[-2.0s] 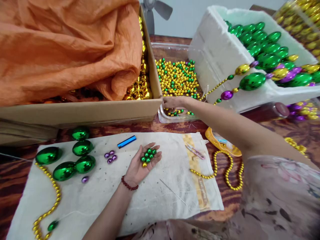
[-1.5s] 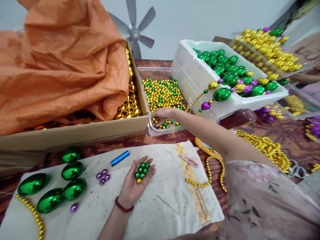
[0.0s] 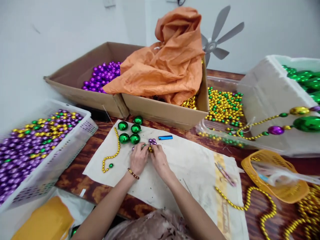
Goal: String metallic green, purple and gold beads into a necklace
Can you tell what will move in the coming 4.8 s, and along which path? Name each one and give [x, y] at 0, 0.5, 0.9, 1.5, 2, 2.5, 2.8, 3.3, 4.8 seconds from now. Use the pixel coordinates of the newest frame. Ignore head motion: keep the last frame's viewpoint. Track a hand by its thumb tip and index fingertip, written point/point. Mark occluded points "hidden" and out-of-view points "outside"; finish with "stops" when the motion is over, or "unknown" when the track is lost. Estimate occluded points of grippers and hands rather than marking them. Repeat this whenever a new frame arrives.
left hand: [147, 150]/[150, 145] [147, 151]/[150, 146] [124, 139]/[127, 134] [84, 82]/[87, 83] [87, 80]/[88, 82] [87, 78]/[88, 81] [86, 78]/[87, 81] [84, 77]/[86, 80] unknown
right hand: [152, 153]/[148, 147] [153, 155]/[147, 149] [151, 144]/[147, 143] [99, 75]/[99, 78] [99, 92]/[104, 86] [100, 99]/[101, 97] [92, 100]/[97, 101] [87, 101]/[89, 102] [111, 117]/[112, 113]

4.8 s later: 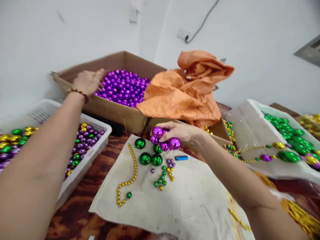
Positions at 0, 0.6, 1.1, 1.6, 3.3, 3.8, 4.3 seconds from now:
handful of large purple beads: [164, 139] [164, 149] [166, 151] stops
right hand: [160, 143]/[155, 137] [164, 145]/[165, 139] [177, 151]/[173, 148] [200, 123]/[194, 126] [189, 107]/[184, 104] [190, 105]/[188, 96] [191, 105]/[187, 99]

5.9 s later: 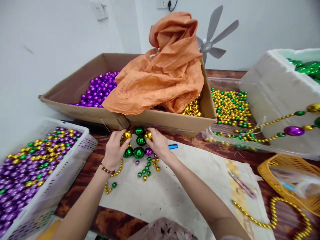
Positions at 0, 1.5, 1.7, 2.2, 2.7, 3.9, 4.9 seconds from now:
handful of large gold beads: [127, 135] [131, 142] stops
long threaded needle: hidden [201, 200] [201, 203] [200, 203] [201, 205] [181, 187] [179, 189]
left hand: [130, 138]/[127, 131] [120, 167]/[118, 167] [118, 167]/[116, 168] [112, 170]/[108, 169] [127, 177]/[124, 168] [140, 172]/[141, 166] [155, 178]/[156, 174]
right hand: [148, 139]/[147, 130] [204, 210]/[199, 203] [217, 219]/[209, 210] [225, 232]/[222, 232] [230, 238]/[222, 232] [194, 214]/[191, 209] [190, 212]/[188, 212]

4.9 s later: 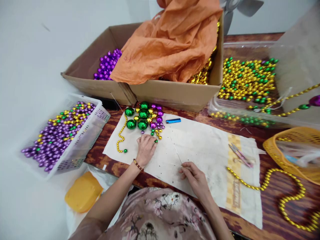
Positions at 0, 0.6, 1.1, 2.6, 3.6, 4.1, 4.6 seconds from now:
long threaded needle: [178, 155] [176, 154] [178, 154] [172, 149] [172, 148] [172, 149] [176, 142]
large purple bead: [154, 125] hidden hidden [165, 125] [170, 131] [172, 135] [177, 152]
left hand: [156, 142]/[157, 140] [157, 127]/[155, 124] [155, 126]/[156, 122] [164, 125]/[164, 118] [170, 132]/[169, 124] [173, 137]/[172, 129] [158, 138]/[161, 136]
right hand: [182, 166]/[182, 168] [182, 165]/[181, 168] [182, 165]/[181, 167] [178, 164]/[176, 167] [174, 159]/[173, 162] [173, 157]/[171, 160] [180, 160]/[178, 162]

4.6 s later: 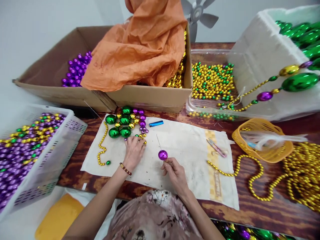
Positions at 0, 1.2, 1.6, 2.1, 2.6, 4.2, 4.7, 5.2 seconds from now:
long threaded needle: [160, 145] [158, 151] [161, 150] [165, 149] hidden [217, 157] [189, 156] [163, 155]
large purple bead: [162, 155] [160, 160] [159, 155] [154, 168] [143, 163] [107, 165] stops
small gold bead: hidden [149, 135] [158, 147] hidden hidden [115, 161] stops
large green oval bead: [114, 133] [114, 133] [114, 133] [114, 133] [114, 133] [114, 133] [121, 139] [149, 139]
left hand: [143, 144]/[146, 141] [148, 134]/[146, 132] [158, 144]/[160, 142] [164, 159]/[164, 163] [155, 154]/[155, 159] [119, 137]/[113, 129] [122, 141]/[120, 130] [150, 144]/[148, 131]
right hand: [166, 163]/[165, 165] [165, 169]/[163, 171] [161, 161]/[162, 159] [174, 148]/[173, 151] [189, 158]/[187, 159] [211, 160]/[211, 157] [181, 163]/[178, 159] [168, 171]/[163, 170]

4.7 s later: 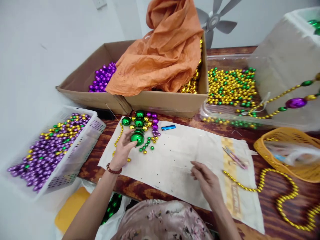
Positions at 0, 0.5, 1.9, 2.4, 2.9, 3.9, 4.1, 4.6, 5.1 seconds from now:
long threaded needle: [203, 162] [175, 158] [167, 160] [168, 162] [175, 144] [164, 154] [164, 154] [164, 155] [168, 151]
large green oval bead: [137, 139] [166, 141] [164, 140] [166, 145] [176, 156] [170, 164] [171, 165] [171, 164] [175, 161]
left hand: [137, 141]/[135, 131] [163, 146]/[162, 133] [160, 140]/[161, 130] [163, 149]/[163, 137] [169, 159]/[169, 145] [145, 153]/[147, 152] [146, 153]/[147, 152] [149, 149]/[150, 147] [160, 135]/[161, 135]
right hand: [193, 169]/[191, 164] [180, 175]/[175, 173] [173, 175]/[168, 173] [172, 172]/[167, 172] [177, 166]/[175, 171] [175, 174]/[173, 178] [175, 174]/[173, 178] [176, 174]/[174, 178] [178, 172]/[176, 176]

